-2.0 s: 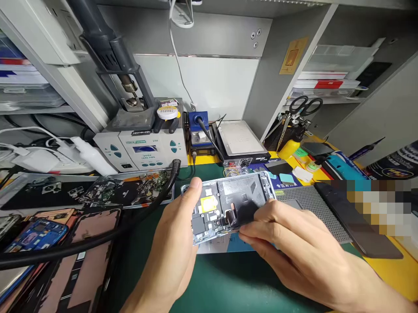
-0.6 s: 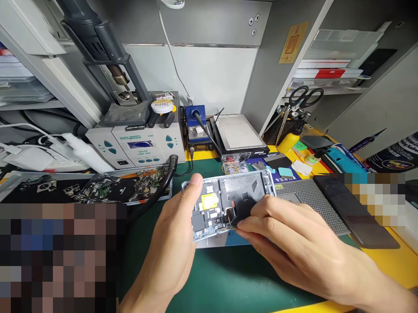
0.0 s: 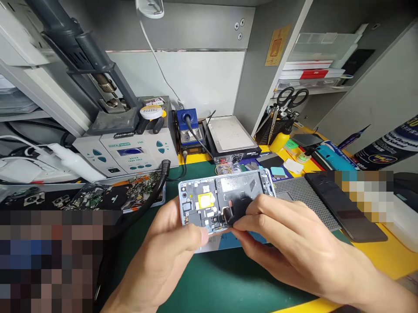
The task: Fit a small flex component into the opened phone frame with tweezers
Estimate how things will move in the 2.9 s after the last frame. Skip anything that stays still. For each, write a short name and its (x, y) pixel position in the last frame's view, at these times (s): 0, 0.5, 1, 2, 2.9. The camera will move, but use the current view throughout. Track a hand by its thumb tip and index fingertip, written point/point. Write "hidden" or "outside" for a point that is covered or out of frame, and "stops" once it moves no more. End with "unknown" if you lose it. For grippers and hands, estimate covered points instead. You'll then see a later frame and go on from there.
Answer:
opened light-blue phone frame: (224, 200) (228, 198) (226, 196) (220, 194) (215, 193)
small gold flex cable: hidden (227, 228) (227, 226) (222, 219) (220, 221)
left hand: (213, 221)/(217, 179) (228, 219)/(226, 186) (227, 218)/(224, 189) (220, 213)/(210, 172) (212, 215)/(210, 179)
right hand: (245, 235)/(242, 235) (250, 235)/(246, 236) (251, 234)/(241, 231) (252, 230)/(233, 216) (254, 232)/(234, 219)

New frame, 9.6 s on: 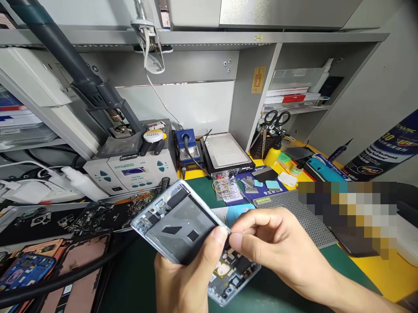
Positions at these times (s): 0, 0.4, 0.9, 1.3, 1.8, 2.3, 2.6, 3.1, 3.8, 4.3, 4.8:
left hand: (221, 223)/(214, 215) (212, 221)/(207, 218) (216, 227)/(211, 227) (216, 230)/(214, 232) (219, 233)/(214, 231) (210, 218)/(205, 213) (210, 220)/(205, 219) (209, 222)/(208, 226) (207, 221)/(202, 220) (207, 225)/(205, 228) (198, 241)/(204, 230)
right hand: (225, 246)/(231, 253) (225, 236)/(231, 253) (227, 235)/(230, 254) (226, 236)/(228, 254) (224, 248)/(226, 253) (230, 237)/(215, 237) (227, 242)/(229, 248) (229, 252)/(232, 251) (235, 248)/(230, 248) (238, 252)/(229, 248) (237, 252)/(230, 247)

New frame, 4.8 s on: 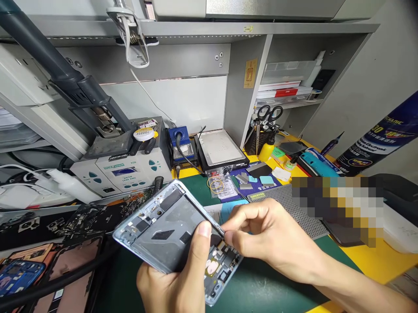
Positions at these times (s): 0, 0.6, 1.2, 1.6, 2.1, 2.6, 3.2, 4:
opened light-blue phone frame: (183, 243) (187, 240) (196, 251) (190, 243) (187, 243) (192, 260) (191, 257) (191, 252)
left hand: (191, 239)/(197, 228) (208, 224)/(208, 226) (211, 226)/(216, 228) (210, 226)/(208, 225) (209, 222)/(204, 228) (211, 227)/(223, 235) (210, 228)/(211, 227) (209, 231)/(211, 227)
right hand: (228, 248)/(221, 244) (226, 226)/(223, 229) (231, 232)/(234, 242) (230, 230)/(229, 239) (227, 227)/(224, 235) (231, 229)/(231, 239) (234, 230)/(232, 238) (234, 231)/(233, 237)

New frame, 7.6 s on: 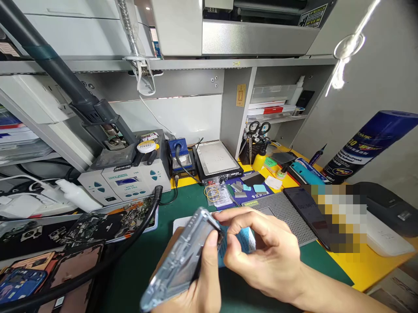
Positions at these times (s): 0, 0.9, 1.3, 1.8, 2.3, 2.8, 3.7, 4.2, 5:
opened light-blue phone frame: hidden (188, 264) (180, 265) (178, 238) (197, 245) (203, 251) (196, 267) stops
small gold flex cable: hidden hidden (222, 236) (227, 220) (234, 220) (233, 226) (223, 223) (210, 220) (206, 225)
right hand: (230, 235)/(229, 239) (227, 233)/(224, 239) (231, 233)/(229, 240) (235, 207)/(237, 218) (237, 204)/(242, 217) (238, 209)/(240, 219) (228, 209)/(230, 216) (215, 217)/(220, 227) (211, 222)/(210, 227)

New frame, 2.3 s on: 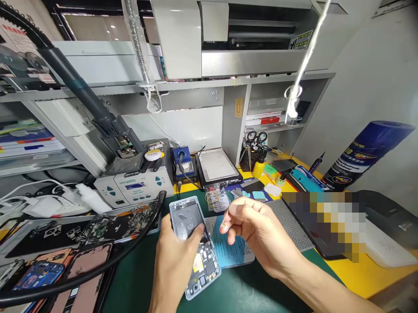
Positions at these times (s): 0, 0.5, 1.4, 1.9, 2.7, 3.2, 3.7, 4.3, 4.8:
opened light-blue phone frame: (195, 246) (200, 253) (193, 267) stops
small gold flex cable: (225, 222) (224, 227) (216, 225) (205, 222) (202, 227) stops
left hand: (200, 220)/(186, 213) (198, 232)/(185, 232) (214, 223)/(217, 230) (200, 225)/(202, 235) (199, 227)/(197, 245) (194, 225)/(201, 240) (201, 227)/(199, 242) stops
right hand: (228, 207)/(232, 220) (229, 212)/(231, 221) (221, 212)/(223, 218) (210, 219)/(214, 228) (207, 224)/(206, 229) (205, 222)/(210, 231) (207, 222)/(210, 237) (207, 222)/(209, 239) (204, 231)/(209, 236)

